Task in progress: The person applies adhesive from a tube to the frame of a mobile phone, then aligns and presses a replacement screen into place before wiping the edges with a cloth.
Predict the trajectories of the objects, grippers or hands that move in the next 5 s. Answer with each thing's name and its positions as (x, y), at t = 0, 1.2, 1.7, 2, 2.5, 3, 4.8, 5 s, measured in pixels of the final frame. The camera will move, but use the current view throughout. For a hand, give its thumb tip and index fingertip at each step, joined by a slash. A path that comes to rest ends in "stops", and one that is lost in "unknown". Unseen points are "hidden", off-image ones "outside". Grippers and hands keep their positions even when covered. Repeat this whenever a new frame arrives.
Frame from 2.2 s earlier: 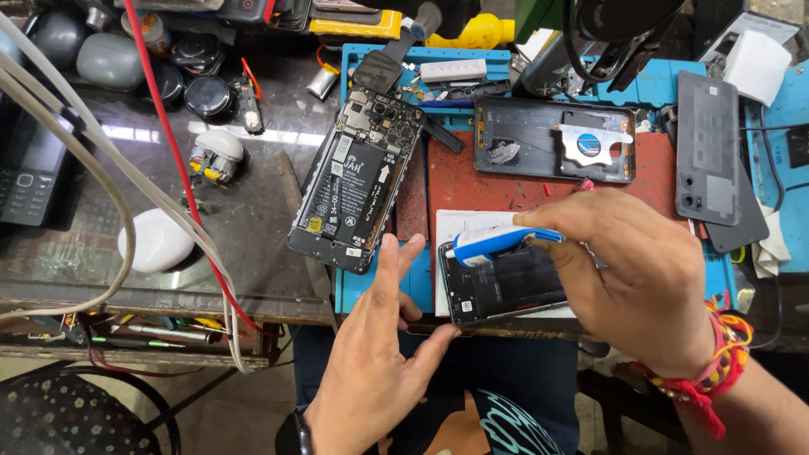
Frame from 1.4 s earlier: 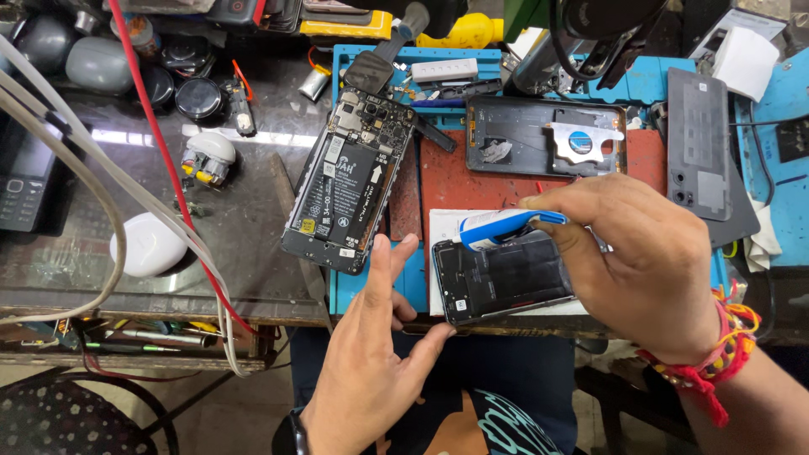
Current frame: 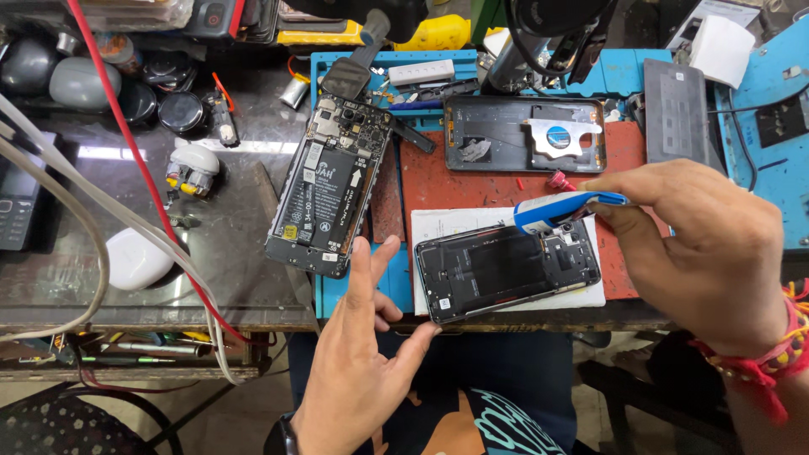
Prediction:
blue and white T-7000 glue tube: (561, 209) (630, 198) (651, 201) (657, 212) (670, 250) (700, 277) (519, 319) (515, 317)
right hand: (605, 202)/(595, 180) (663, 192)/(666, 180) (684, 181)/(684, 174) (694, 200)/(691, 193) (713, 245)/(700, 232) (735, 273)/(726, 260) (552, 311)/(556, 291) (547, 309)/(550, 289)

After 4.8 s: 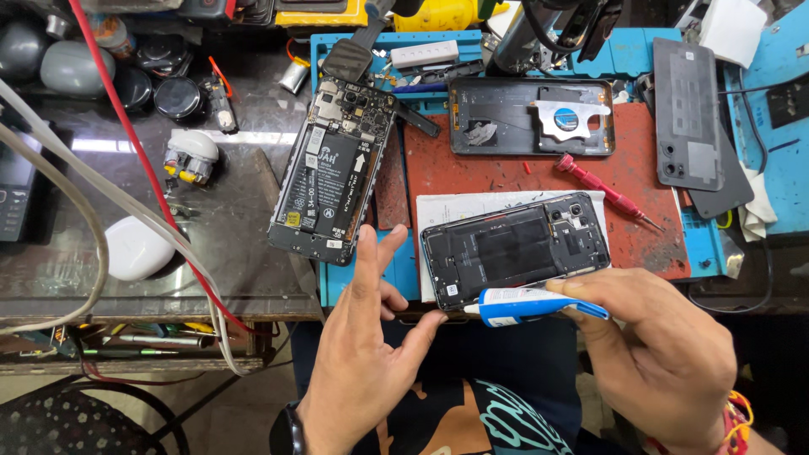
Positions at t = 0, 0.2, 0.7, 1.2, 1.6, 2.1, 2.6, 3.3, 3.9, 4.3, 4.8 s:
blue and white T-7000 glue tube: (531, 305) (527, 304) (559, 298) (582, 296) (601, 293) (631, 287) (661, 281) (694, 275) (715, 261) (798, 295) (747, 197)
right hand: (565, 297)/(568, 276) (559, 295)/(563, 274) (596, 287)/(600, 266) (622, 289)/(632, 270) (650, 284)/(655, 269) (668, 288)/(674, 268) (702, 283)/(704, 271) (739, 280)/(740, 270) (763, 272)/(769, 262) outside/(774, 267) (786, 234)/(796, 230)

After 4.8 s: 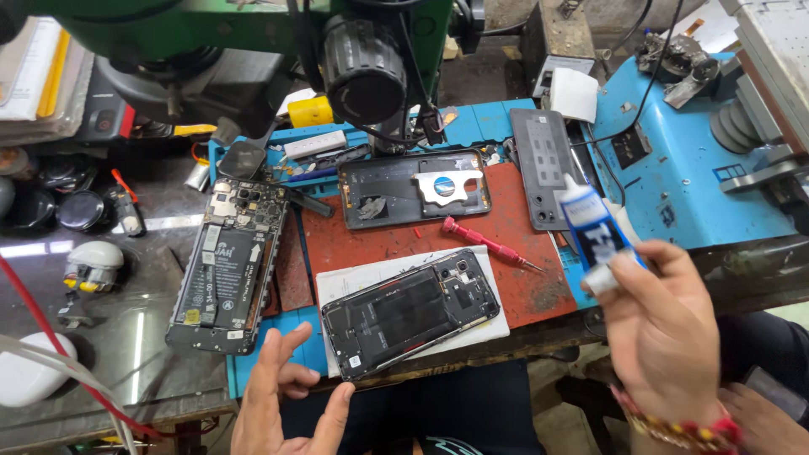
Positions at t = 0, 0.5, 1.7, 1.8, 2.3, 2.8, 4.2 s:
blue and white T-7000 glue tube: (595, 231) (509, 191) stops
iridescent blue back cover with grey inside: (545, 167) (545, 167) (508, 360) (493, 366) (446, 405) (419, 307) (425, 297)
left hand: (341, 389)/(262, 327) (345, 397)/(264, 328) outside/(298, 361) outside/(319, 365) outside/(424, 414) (394, 383)/(401, 321) (404, 363)/(414, 307)
right hand: (628, 259)/(638, 254) (525, 226)/(536, 215) (556, 379)/(554, 387) (537, 392)/(536, 406) (472, 429)/(472, 440) (498, 349)/(515, 309) (487, 341)/(498, 281)

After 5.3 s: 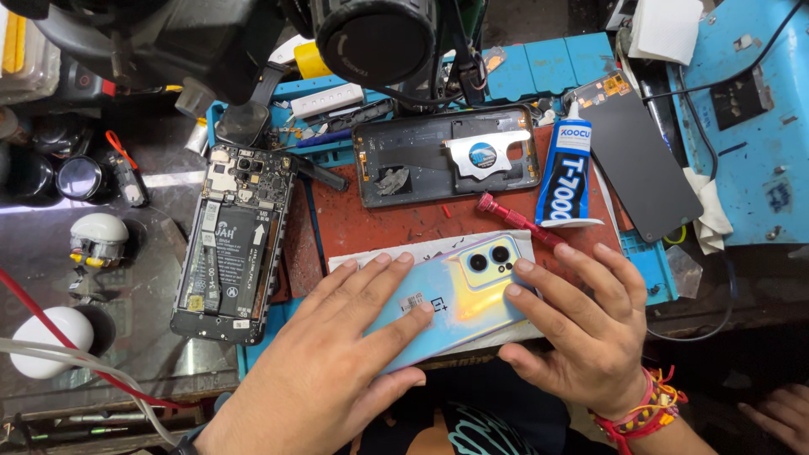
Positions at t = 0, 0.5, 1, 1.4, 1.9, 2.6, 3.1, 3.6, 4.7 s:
left hand: (419, 384)/(427, 308) (416, 397)/(423, 309) (401, 374)/(422, 303) (397, 373)/(423, 304) (391, 377)/(416, 309) (394, 390)/(407, 313) (390, 395)/(394, 324) (397, 398)/(392, 321) (393, 324)/(389, 296)
right hand: (495, 349)/(512, 287) (512, 321)/(510, 288) (510, 317)/(513, 287) (508, 322)/(508, 298) (450, 359)/(445, 355) (452, 375)/(458, 320) (465, 370)/(467, 304) (485, 352)/(477, 305) (483, 312)/(486, 260)

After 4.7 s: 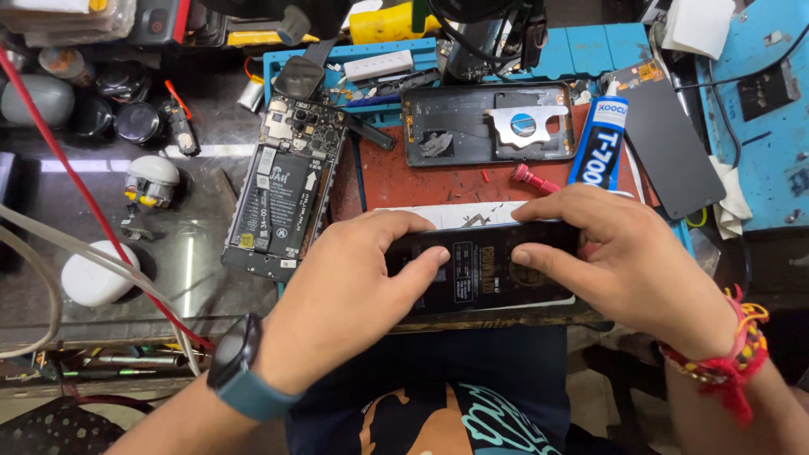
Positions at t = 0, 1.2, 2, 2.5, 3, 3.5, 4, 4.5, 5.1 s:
black replacement screen with gold print: (483, 268) (502, 248) (472, 253) (472, 253) (472, 253) (495, 251) (499, 248) (504, 244) (490, 236)
left hand: (438, 258)/(430, 238) (491, 314)/(503, 207) (334, 288)/(404, 266) (368, 308)/(429, 279) (457, 369)/(428, 302) (490, 308)/(489, 194) (495, 305)/(497, 186) (499, 300)/(494, 176) (499, 292)/(485, 175)
right hand: (517, 256)/(521, 211) (597, 282)/(598, 235) (595, 281)/(596, 248) (599, 279)/(600, 248) (587, 258)/(581, 240) (569, 230)/(573, 251) (574, 230)/(576, 251) (585, 218)/(579, 216) (570, 205)/(568, 190)

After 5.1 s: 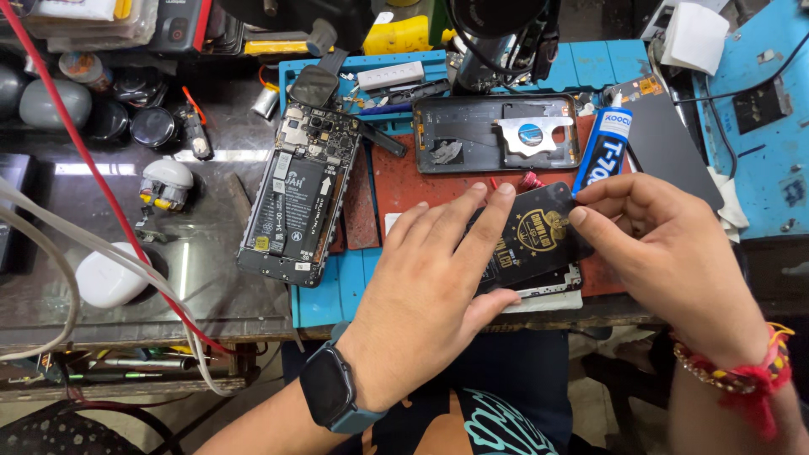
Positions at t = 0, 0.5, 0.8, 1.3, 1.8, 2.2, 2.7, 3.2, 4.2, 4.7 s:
blue and white T-7000 glue tube: (604, 149) (604, 149) (604, 149) (589, 167) (718, 223) (525, 414) (545, 401) (477, 296) (452, 402) (502, 408)
black replacement screen with gold print: (512, 243) (487, 249) stops
left hand: (515, 298)/(506, 185) (439, 360)/(368, 227) (411, 372)/(346, 264) (415, 372)/(372, 305) (443, 410)/(426, 345) (483, 431)/(507, 403) (476, 440)/(486, 414) (432, 359)/(345, 269) (455, 403)/(474, 359) (518, 426)/(512, 370)
right hand: (582, 215)/(579, 201) (581, 226)/(589, 213) (640, 183)/(661, 171) (580, 155)/(625, 119) (708, 230)/(707, 190) (568, 408)/(548, 377) (576, 389)/(560, 365) (532, 289)/(518, 250) (493, 410)/(484, 380) (731, 224)/(748, 215)

